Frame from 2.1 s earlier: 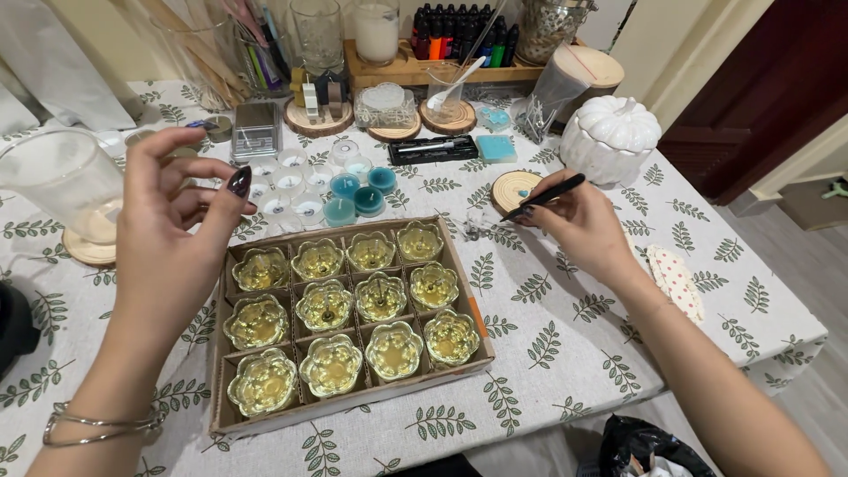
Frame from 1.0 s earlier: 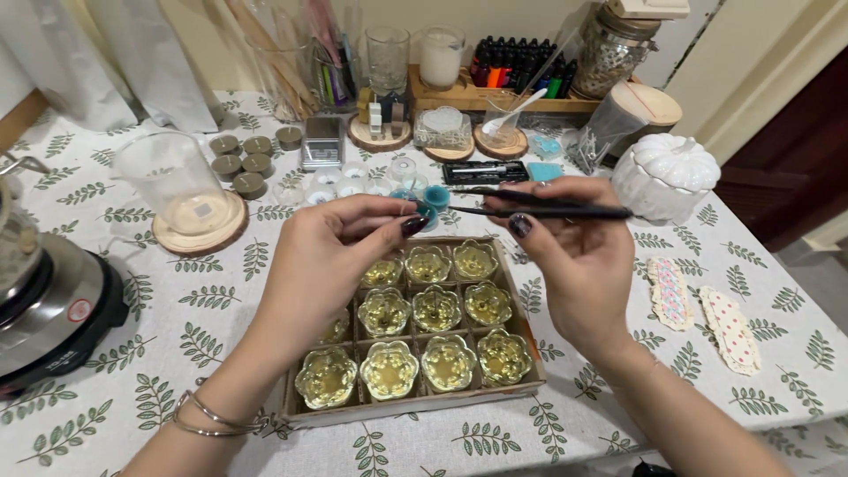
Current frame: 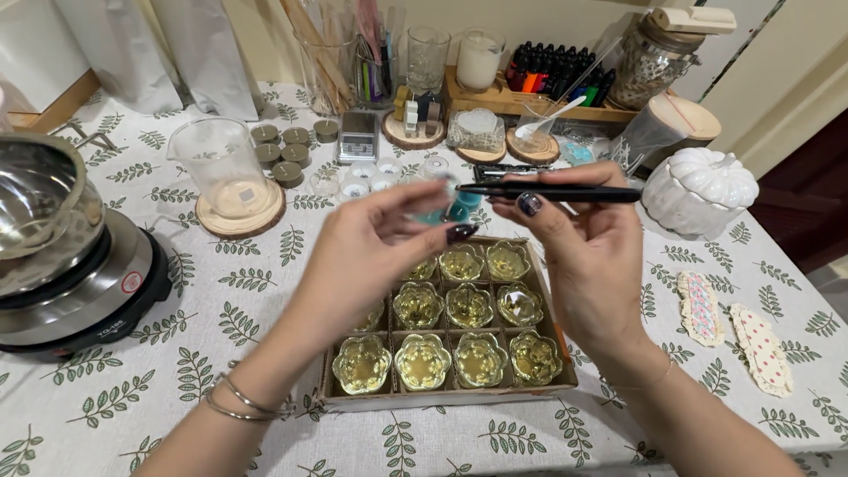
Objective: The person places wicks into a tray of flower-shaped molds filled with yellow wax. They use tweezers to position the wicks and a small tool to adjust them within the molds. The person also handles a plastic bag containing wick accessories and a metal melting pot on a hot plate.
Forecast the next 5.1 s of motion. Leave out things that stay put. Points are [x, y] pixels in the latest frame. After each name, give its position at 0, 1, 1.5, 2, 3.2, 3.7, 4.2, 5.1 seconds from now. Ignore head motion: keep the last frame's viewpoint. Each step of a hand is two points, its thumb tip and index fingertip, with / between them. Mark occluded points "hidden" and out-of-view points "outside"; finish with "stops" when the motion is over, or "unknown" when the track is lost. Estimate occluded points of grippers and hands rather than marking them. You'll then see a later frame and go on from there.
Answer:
black tweezers: [549, 192] [486, 295] [433, 315] [431, 316] [430, 320] [572, 291] [668, 284] [600, 240]
short wick with metal base: [450, 207] [394, 299] [360, 304] stops
left hand: [443, 234]/[444, 190] [330, 141]/[313, 113] [329, 140]/[307, 109] [334, 143]/[308, 114] [333, 149]/[312, 122] [333, 151]/[315, 127] [334, 154]/[319, 134] [345, 154]/[346, 150]
right hand: [536, 199]/[553, 184] [472, 312]/[485, 293] [424, 328]/[431, 316] [421, 329]/[429, 315] [418, 333]/[426, 315] [551, 294]/[570, 280] [648, 288]/[669, 284] [593, 250]/[598, 239]

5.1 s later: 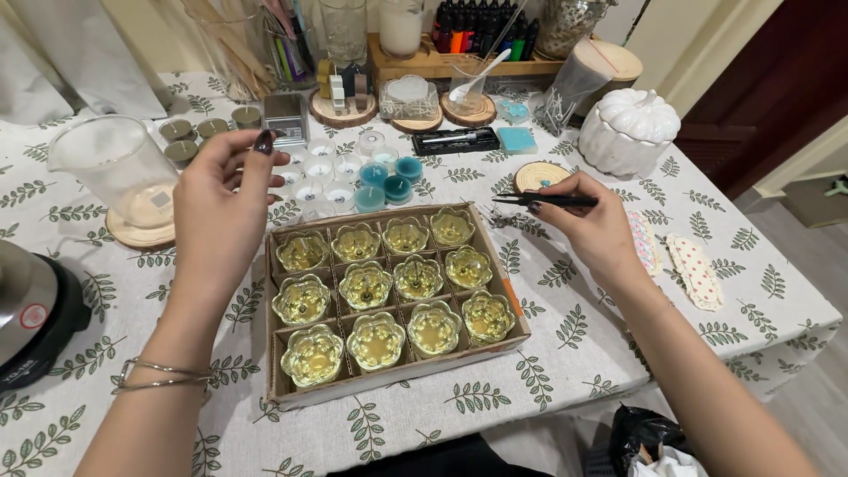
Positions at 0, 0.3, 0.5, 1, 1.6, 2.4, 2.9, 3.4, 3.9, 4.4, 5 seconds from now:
black tweezers: [546, 199] [552, 201] [573, 200] [594, 227] [576, 305] [571, 308] [557, 307] [561, 311] [562, 312] [564, 314] [558, 317]
short wick with metal base: [496, 208] [499, 206] [512, 200] [519, 217] [488, 311] [489, 314] stops
left hand: [266, 144]/[269, 139] [264, 149]/[267, 137] [264, 150]/[267, 138] [267, 152]/[269, 140] [268, 153]/[268, 141] [272, 161]/[271, 145] stops
right hand: [540, 210]/[544, 198] [542, 208]/[546, 197] [562, 208]/[569, 198] [580, 235]/[589, 227] [572, 323]/[576, 306] [568, 325]/[571, 306] [552, 324]/[553, 304] [555, 326]/[557, 308] [556, 326]/[559, 309] [558, 326]/[562, 311] [552, 335]/[556, 315]

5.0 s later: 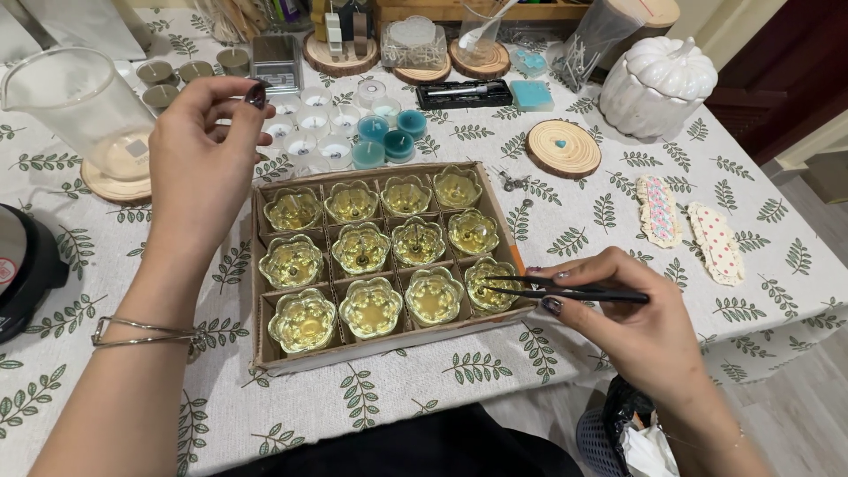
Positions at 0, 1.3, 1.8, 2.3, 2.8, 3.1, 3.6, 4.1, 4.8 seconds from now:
black tweezers: [567, 290] [577, 288] [612, 200] [586, 178] [608, 179] [584, 251] [507, 304] [503, 307] [523, 288]
short wick with metal base: hidden [528, 182] [528, 182] [528, 181] [537, 176] [505, 235] [432, 291] stops
right hand: [559, 309]/[564, 288] [570, 304]/[574, 286] [598, 212]/[609, 199] [583, 178]/[586, 174] [604, 185]/[605, 177] [573, 258]/[590, 248] [498, 319]/[510, 305] [495, 325]/[507, 308] [525, 312]/[521, 292]

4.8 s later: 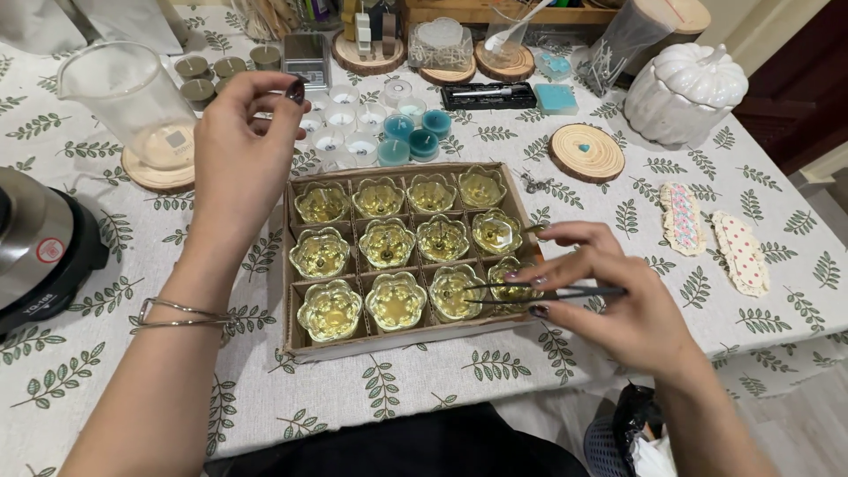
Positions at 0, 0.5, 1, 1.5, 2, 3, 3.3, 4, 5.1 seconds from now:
black tweezers: [546, 291] [536, 263] [533, 275] [522, 273] [523, 274] [646, 156] [639, 155] [643, 152] [605, 175]
left hand: [291, 102]/[292, 84] [294, 104]/[293, 86] [298, 103]/[297, 89] [307, 113]/[311, 108] stops
right hand: [547, 315]/[544, 295] [544, 282]/[539, 261] [541, 303]/[536, 285] [526, 297]/[523, 284] [529, 296]/[528, 282] [638, 168]/[656, 152] [632, 163]/[649, 147] [629, 164]/[637, 151] [600, 176]/[603, 169]

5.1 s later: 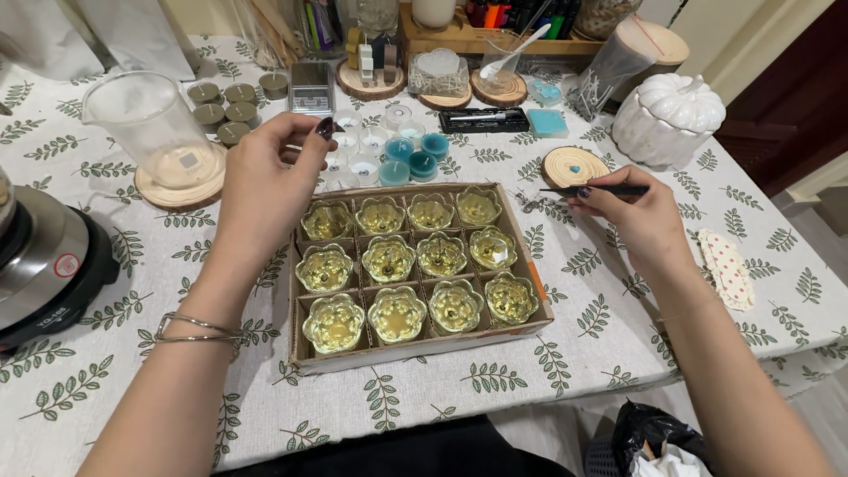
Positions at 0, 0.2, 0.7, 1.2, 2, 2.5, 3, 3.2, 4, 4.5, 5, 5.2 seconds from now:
black tweezers: [595, 191] [597, 187] [588, 190] [585, 189] [603, 174] [585, 185] [580, 193] [572, 198] [605, 182] [526, 207] [521, 199] [517, 203]
short wick with metal base: hidden hidden hidden hidden hidden hidden [532, 194] [528, 194] [539, 168] [438, 181] stops
left hand: [319, 136]/[322, 132] [320, 136]/[323, 131] [319, 135]/[322, 131] [319, 137]/[322, 132] [320, 140]/[322, 134] [320, 140]/[322, 131] [320, 141]/[323, 134] [320, 140]/[323, 134] [337, 140]/[340, 129] [428, 208]/[436, 186] [425, 211]/[433, 198] [426, 212]/[434, 199]
right hand: [591, 192]/[593, 185] [594, 191]/[596, 184] [588, 190]/[588, 187] [584, 188]/[584, 185] [597, 179]/[607, 174] [580, 194]/[587, 184] [573, 198]/[580, 187] [566, 204]/[571, 191] [596, 186]/[608, 179] [526, 221]/[546, 210] [520, 209]/[534, 199] [516, 211]/[532, 201]

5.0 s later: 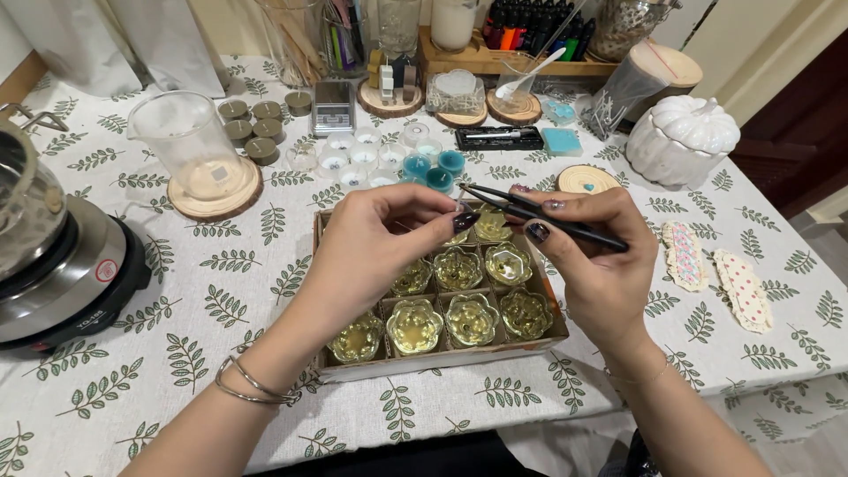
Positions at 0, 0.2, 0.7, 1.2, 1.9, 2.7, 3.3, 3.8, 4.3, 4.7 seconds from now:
black tweezers: [545, 217] [541, 221] [547, 207] [547, 203] [559, 210] [496, 327] [491, 332] stops
short wick with metal base: [460, 200] [460, 202] [459, 194] [460, 197] [464, 201] [415, 321] stops
left hand: [452, 226]/[459, 214] [452, 227]/[459, 215] [450, 227]/[459, 208] [451, 229]/[456, 213] [440, 221]/[432, 153] [342, 133]/[334, 103] [349, 140]/[342, 106] [353, 144]/[345, 109] stops
right hand: [543, 227]/[558, 217] [540, 228]/[555, 219] [545, 213]/[560, 207] [545, 211]/[557, 201] [554, 218]/[568, 207] [497, 346]/[496, 327] [488, 351]/[487, 329] stops

